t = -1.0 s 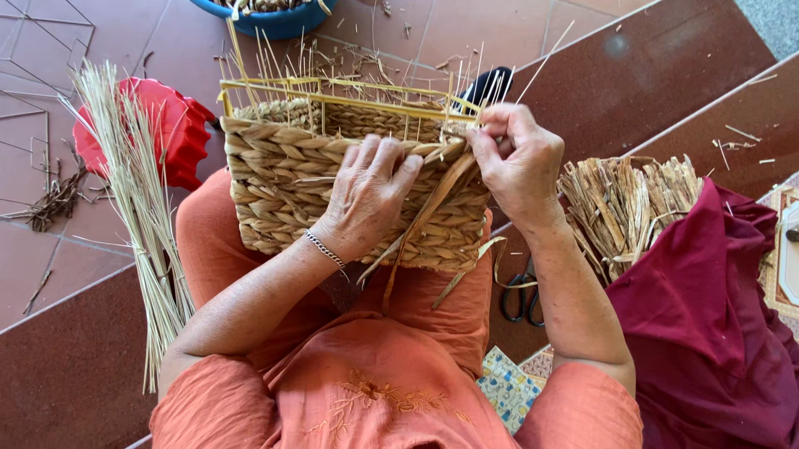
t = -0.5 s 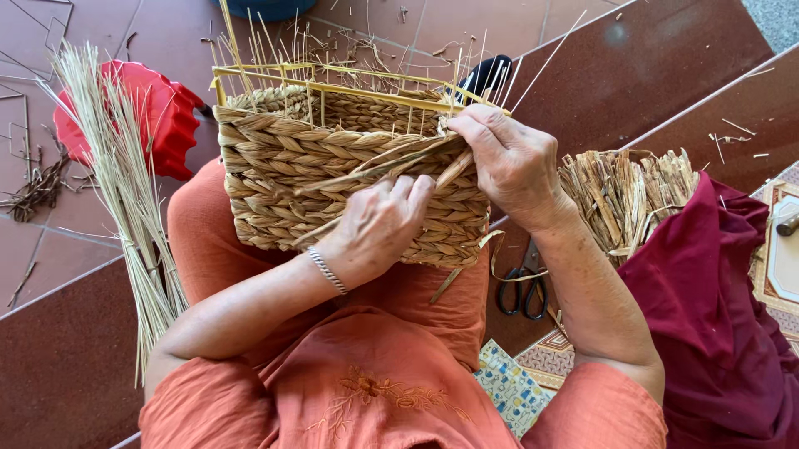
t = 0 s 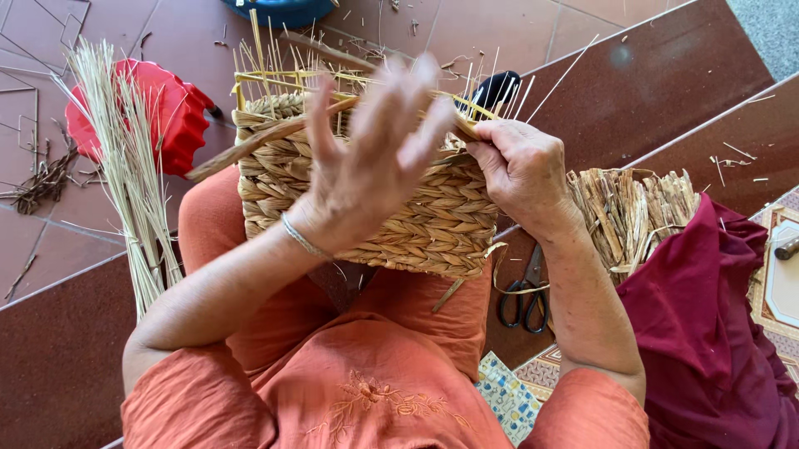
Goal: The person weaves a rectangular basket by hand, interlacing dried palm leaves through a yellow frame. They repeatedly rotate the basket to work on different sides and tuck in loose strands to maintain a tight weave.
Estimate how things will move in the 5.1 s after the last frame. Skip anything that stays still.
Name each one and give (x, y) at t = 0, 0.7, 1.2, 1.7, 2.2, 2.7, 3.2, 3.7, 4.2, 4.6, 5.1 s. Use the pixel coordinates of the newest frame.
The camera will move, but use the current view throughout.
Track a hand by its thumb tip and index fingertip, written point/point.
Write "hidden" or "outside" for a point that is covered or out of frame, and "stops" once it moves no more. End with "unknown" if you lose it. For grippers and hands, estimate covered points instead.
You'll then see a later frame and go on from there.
dried palm leaf strand: (281, 131) (338, 132) (411, 131) (412, 156) (422, 154) (428, 146) (467, 120) (501, 128) (522, 131) (527, 134) (469, 139)
left hand: (404, 134)/(416, 121) (449, 198)/(456, 190) (383, 118)/(391, 107) (385, 172)/(381, 155) (399, 183)/(404, 167) (396, 142)/(399, 117) (425, 180)/(450, 157) (403, 188)/(431, 171) (447, 152)/(478, 148) (451, 163)/(475, 162) (435, 149)/(467, 145)
right hand: (470, 139)/(470, 123) (466, 137)/(465, 120) (462, 132)/(466, 131) (465, 131)/(483, 116) (473, 178)/(457, 142) (437, 173)/(454, 155) (453, 187)/(453, 179) (452, 191)/(451, 186) (455, 191)/(458, 189) (443, 185)/(456, 180) (446, 179)/(453, 149)

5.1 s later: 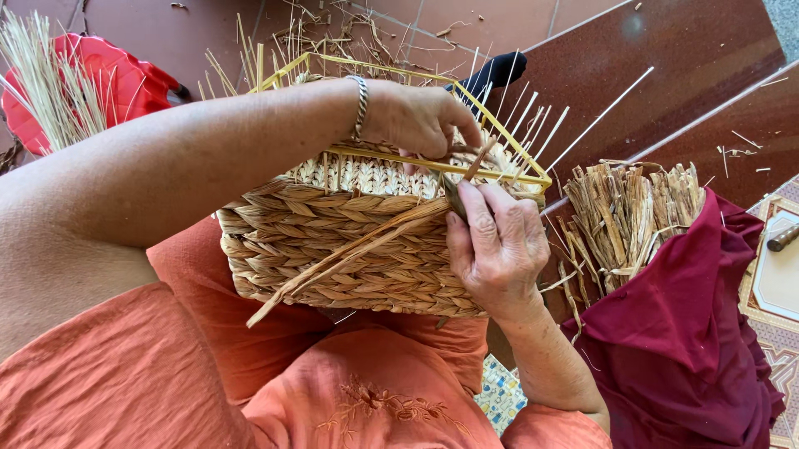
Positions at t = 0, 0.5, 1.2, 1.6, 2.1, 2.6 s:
dried palm leaf strand: (479, 158) (464, 174) hidden hidden hidden hidden
left hand: (439, 163)/(473, 155) (473, 173)/(474, 174) (433, 139)/(422, 146) (435, 134)/(451, 124) (459, 149)/(453, 148) (416, 152)/(408, 165)
right hand: (455, 210)/(466, 183) (445, 212)/(462, 179) (481, 207)/(504, 187) (467, 186)/(475, 172) (470, 191)/(475, 170) (526, 212)/(526, 206)

